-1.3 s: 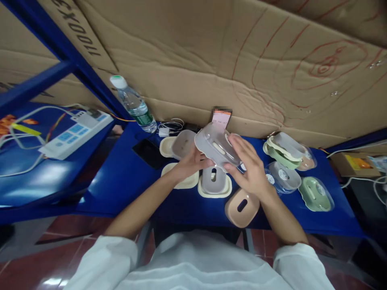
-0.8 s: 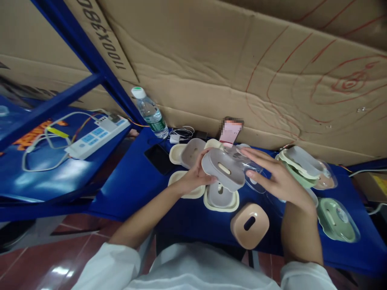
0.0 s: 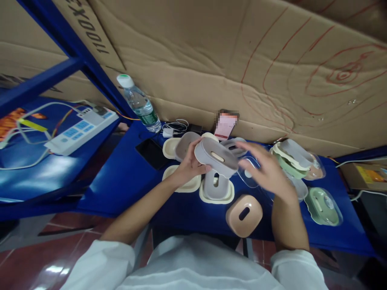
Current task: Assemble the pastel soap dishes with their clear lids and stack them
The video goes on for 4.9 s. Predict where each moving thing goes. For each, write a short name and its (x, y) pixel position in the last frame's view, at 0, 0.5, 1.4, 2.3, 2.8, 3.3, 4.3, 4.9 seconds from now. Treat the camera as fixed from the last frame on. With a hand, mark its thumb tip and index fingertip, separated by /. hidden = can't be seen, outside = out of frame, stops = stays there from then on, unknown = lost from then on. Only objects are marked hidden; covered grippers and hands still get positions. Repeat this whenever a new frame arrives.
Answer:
gray slotted soap dish insert: (216, 156) (248, 145) (261, 147) stops
cream soap dish base: (182, 179) (182, 179) (182, 179) (182, 179) (182, 182) (181, 202) hidden hidden
gray slotted soap dish insert: (216, 184) (216, 184) (216, 184) (216, 184) (216, 184) (216, 184) (203, 215) (200, 212)
peach slotted soap dish insert: (244, 215) (244, 215) (253, 216) (254, 216) (252, 246) stops
left hand: (211, 169)/(205, 140) (220, 184)/(213, 148) (215, 208)/(223, 191) (192, 215)/(197, 204) (170, 200)/(171, 191) (170, 226)/(169, 223) (189, 231)/(193, 216) (188, 229)/(189, 220)
right hand: (239, 162)/(235, 145) (252, 154)/(246, 143) (239, 220)/(240, 204) (261, 224)/(260, 218) (207, 234)/(205, 221) (210, 216)/(201, 202) (210, 238)/(212, 226) (209, 232)/(201, 223)

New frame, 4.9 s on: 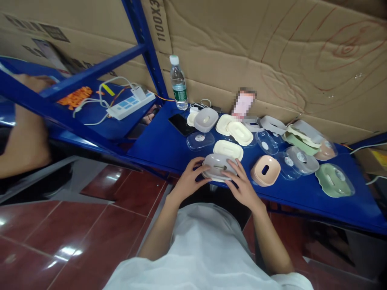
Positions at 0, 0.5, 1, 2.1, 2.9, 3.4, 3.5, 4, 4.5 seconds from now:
gray slotted soap dish insert: (219, 168) (216, 167) (216, 168) (215, 169) (218, 164) (169, 145) (167, 143) (157, 141) (156, 140)
clear plastic lid: (200, 140) (200, 140) (201, 141) (215, 166) (218, 162) (168, 142) (165, 140) (156, 138) (155, 138)
left hand: (209, 179)/(211, 169) (208, 180)/(209, 171) (197, 151)/(197, 141) (209, 178)/(208, 168) (211, 175)/(210, 165) (170, 156)/(162, 149) (167, 152)/(157, 147) (161, 150)/(148, 145) (160, 149)/(147, 144)
right hand: (227, 182)/(220, 173) (222, 183)/(219, 172) (222, 182)/(219, 171) (225, 181)/(224, 168) (226, 180)/(226, 166) (232, 176)/(229, 161) (237, 158)/(232, 146) (241, 115)/(242, 117) (231, 144)/(230, 144)

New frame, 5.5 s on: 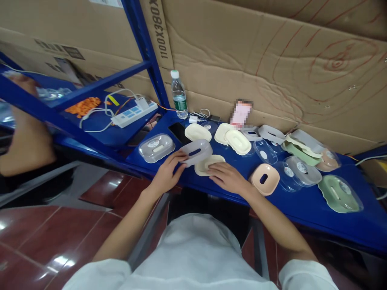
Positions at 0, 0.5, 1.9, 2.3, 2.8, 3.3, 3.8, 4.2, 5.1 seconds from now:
gray slotted soap dish insert: (195, 152) (211, 164) (215, 168) (217, 158) (214, 163) (216, 165) (214, 164) (214, 165) (183, 152)
clear plastic lid: (265, 152) (265, 152) (223, 168) (217, 164) (216, 160) (218, 161) (216, 161) (215, 162) (184, 149)
cream soap dish base: (198, 133) (198, 133) (198, 133) (198, 133) (198, 133) (198, 133) (198, 133) (198, 133) (219, 168)
left hand: (186, 166)/(190, 161) (204, 177)/(206, 170) (210, 180)/(208, 161) (210, 178)/(211, 165) (211, 175)/(209, 160) (210, 175)/(211, 159) (208, 175)/(210, 159) (208, 175)/(211, 159) (186, 166)/(187, 153)
right hand: (213, 176)/(206, 172) (220, 177)/(216, 166) (237, 156)/(233, 151) (224, 170)/(225, 155) (227, 165)/(228, 152) (222, 173)/(230, 156) (221, 176)/(224, 158) (222, 176)/(226, 158) (230, 181)/(225, 177)

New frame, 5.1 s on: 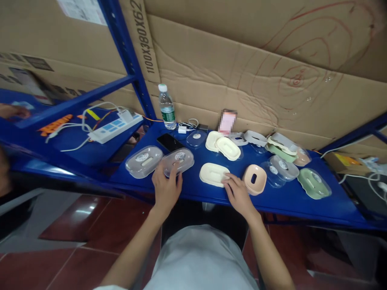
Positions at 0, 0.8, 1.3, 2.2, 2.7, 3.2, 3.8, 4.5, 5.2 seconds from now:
cream soap dish base: (228, 148) (228, 148) (228, 148) (228, 148) (228, 148) (228, 148) (228, 148) (233, 178) (219, 185)
cream soap dish base: (215, 174) (212, 180) (213, 183) hidden hidden hidden hidden hidden hidden
peach slotted soap dish insert: (254, 179) (247, 169) (223, 175) (208, 176) (211, 177) (209, 178) (205, 177) (208, 161) (208, 161)
clear plastic lid: (273, 173) (273, 173) (273, 173) (273, 173) (247, 173) (209, 174) (204, 174) (208, 158) (208, 158)
left hand: (182, 176)/(182, 162) (200, 186)/(204, 178) (203, 188)/(203, 184) (202, 187)/(203, 183) (204, 189)/(206, 181) (203, 189)/(202, 171) (202, 188)/(197, 178) (222, 193)/(227, 187) (205, 200)/(210, 199)
right hand: (226, 185)/(221, 182) (243, 180)/(240, 177) (232, 190)/(223, 183) (236, 160)/(239, 150) (252, 185)/(256, 174) (220, 190)/(219, 175) (226, 166)/(220, 156) (246, 188)/(236, 179) (234, 145)/(235, 141)

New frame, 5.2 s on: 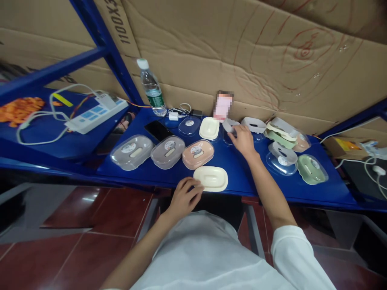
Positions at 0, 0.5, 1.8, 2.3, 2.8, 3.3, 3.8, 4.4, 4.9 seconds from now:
gray slotted soap dish insert: (231, 126) (243, 164) (204, 175) (205, 176) (207, 173) (211, 172) (208, 174) (206, 172) (205, 172)
clear plastic lid: (229, 138) (229, 138) (229, 138) (234, 167) (210, 172) (214, 170) (210, 172) (206, 170) (206, 169)
left hand: (199, 190)/(204, 189) (200, 190)/(206, 188) (193, 186)/(194, 179) (194, 185)/(195, 179) (193, 182)/(192, 165) (198, 179)/(198, 159) (198, 183)/(198, 162) (197, 182)/(194, 161) (196, 180)/(194, 160)
right hand: (229, 132)/(231, 128) (255, 174)/(261, 163) (223, 163)/(221, 152) (229, 178)/(236, 169) (215, 187)/(207, 171) (219, 186)/(213, 168) (216, 188)/(210, 173) (213, 183)/(207, 169) (211, 184)/(209, 165)

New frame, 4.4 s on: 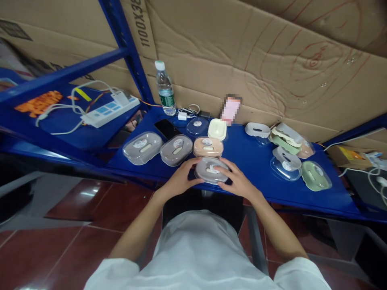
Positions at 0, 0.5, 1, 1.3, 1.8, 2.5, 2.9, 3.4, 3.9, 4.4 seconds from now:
peach slotted soap dish insert: (208, 147) (208, 147) (208, 147) (208, 147) (208, 148) (257, 154) (266, 153) stops
clear plastic lid: (207, 144) (207, 144) (207, 144) (207, 144) (208, 144) (258, 150) (267, 149) stops
gray slotted soap dish insert: (212, 171) (212, 170) (214, 168) (214, 168) (211, 171) (208, 161) (237, 150) (242, 146) stops
clear plastic lid: (213, 168) (213, 168) (215, 166) (216, 166) (212, 169) (210, 158) (239, 148) (244, 144) stops
cream soap dish base: (217, 130) (217, 130) (217, 130) (217, 130) (217, 130) (217, 130) (216, 130) (208, 154) (200, 161) (205, 167)
left hand: (203, 179)/(202, 159) (202, 177)/(201, 159) (204, 177)/(204, 159) (204, 178)/(204, 161) (201, 184)/(201, 172) (204, 174)/(202, 165) (222, 152)/(226, 135) (211, 174)/(211, 165) (198, 173)/(200, 164) (197, 180)/(202, 167)
right hand: (219, 182)/(214, 168) (217, 182)/(216, 164) (219, 180)/(221, 161) (220, 179)/(223, 160) (224, 161)/(219, 148) (253, 167)/(260, 152) (232, 172)/(234, 157) (239, 170)/(239, 158) (257, 172)/(252, 165) (257, 131)/(255, 130)

